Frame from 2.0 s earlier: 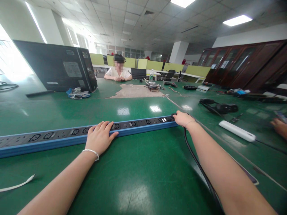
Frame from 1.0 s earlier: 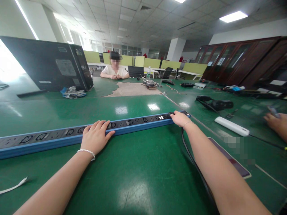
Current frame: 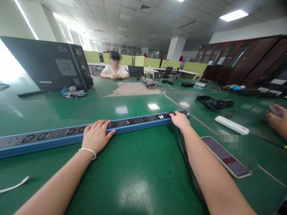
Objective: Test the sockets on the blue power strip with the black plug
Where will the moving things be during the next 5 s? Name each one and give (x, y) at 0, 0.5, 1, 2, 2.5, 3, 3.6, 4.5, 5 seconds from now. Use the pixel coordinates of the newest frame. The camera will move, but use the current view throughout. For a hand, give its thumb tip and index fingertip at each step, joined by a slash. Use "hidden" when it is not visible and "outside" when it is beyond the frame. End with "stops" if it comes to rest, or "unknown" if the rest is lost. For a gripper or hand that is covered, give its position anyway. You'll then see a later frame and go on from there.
black plug with cable: (172, 113) (172, 114) (175, 110) (154, 116) (152, 117) (153, 117) (153, 117) (153, 117) (152, 110)
right hand: (171, 114)/(173, 116) (172, 114)/(175, 117) (177, 109)/(175, 115) (154, 115)/(157, 119) (151, 117)/(155, 120) (151, 118)/(154, 121) (152, 116)/(155, 121) (151, 116)/(154, 121) (151, 110)/(154, 118)

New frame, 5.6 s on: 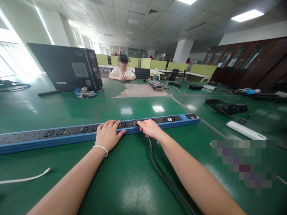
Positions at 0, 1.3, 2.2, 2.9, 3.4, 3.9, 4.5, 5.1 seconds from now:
black plug with cable: (138, 122) (130, 123) hidden (132, 123) (132, 123) (132, 124) (132, 123) (129, 118)
left hand: (124, 130)/(120, 121) (123, 130)/(120, 121) (123, 130)/(120, 121) (123, 130)/(120, 121) (128, 131)/(131, 119) (132, 126)/(133, 119) (131, 125)/(133, 119) (131, 119)/(128, 112)
right hand: (138, 122)/(141, 130) (129, 125)/(133, 131) unknown

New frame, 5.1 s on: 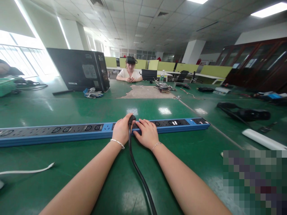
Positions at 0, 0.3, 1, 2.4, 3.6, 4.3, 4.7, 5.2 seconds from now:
black plug with cable: (132, 119) (117, 116) (104, 121) (106, 126) (107, 126) (87, 120) (70, 122) (76, 125)
left hand: (133, 121)/(131, 113) (119, 119)/(118, 113) (107, 123)/(108, 118) (110, 128)/(109, 122) (109, 129)/(109, 123) (89, 123)/(89, 117) (72, 125)/(73, 118) (76, 128)/(78, 121)

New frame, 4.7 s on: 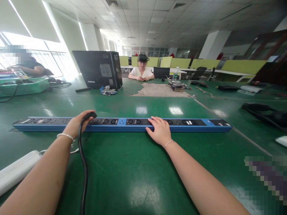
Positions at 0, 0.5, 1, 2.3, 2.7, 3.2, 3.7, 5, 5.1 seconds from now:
black plug with cable: (91, 115) (96, 118) (95, 119) (95, 121) (90, 115) (117, 116) (119, 117) (121, 121) (121, 121)
left hand: (94, 117)/(94, 112) (96, 120)/(97, 115) (96, 122)/(97, 116) (99, 122)/(96, 116) (94, 118)/(91, 113) (118, 118)/(118, 113) (121, 119)/(120, 114) (125, 123)/(123, 119) (125, 123)/(123, 119)

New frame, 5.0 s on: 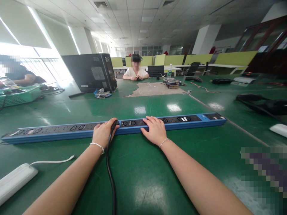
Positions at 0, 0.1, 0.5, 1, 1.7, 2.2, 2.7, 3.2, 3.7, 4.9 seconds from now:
black plug with cable: (115, 124) (115, 123) (115, 124) (116, 123) (116, 123) (112, 120) (138, 117) (141, 119) (143, 122) (139, 123)
left hand: (119, 125)/(117, 121) (119, 125)/(117, 121) (118, 126)/(117, 121) (117, 125)/(117, 121) (117, 125)/(116, 119) (114, 121)/(112, 116) (138, 120)/(139, 115) (141, 121)/(142, 116) (140, 123)/(143, 118) (137, 128)/(138, 120)
right hand: (142, 128)/(143, 120) (142, 128)/(143, 120) (142, 128)/(143, 120) (142, 128)/(143, 120) (142, 128)/(143, 120) (142, 128)/(143, 120) (148, 129)/(144, 119) (148, 129)/(144, 119) (148, 129)/(143, 118) (139, 128)/(136, 121)

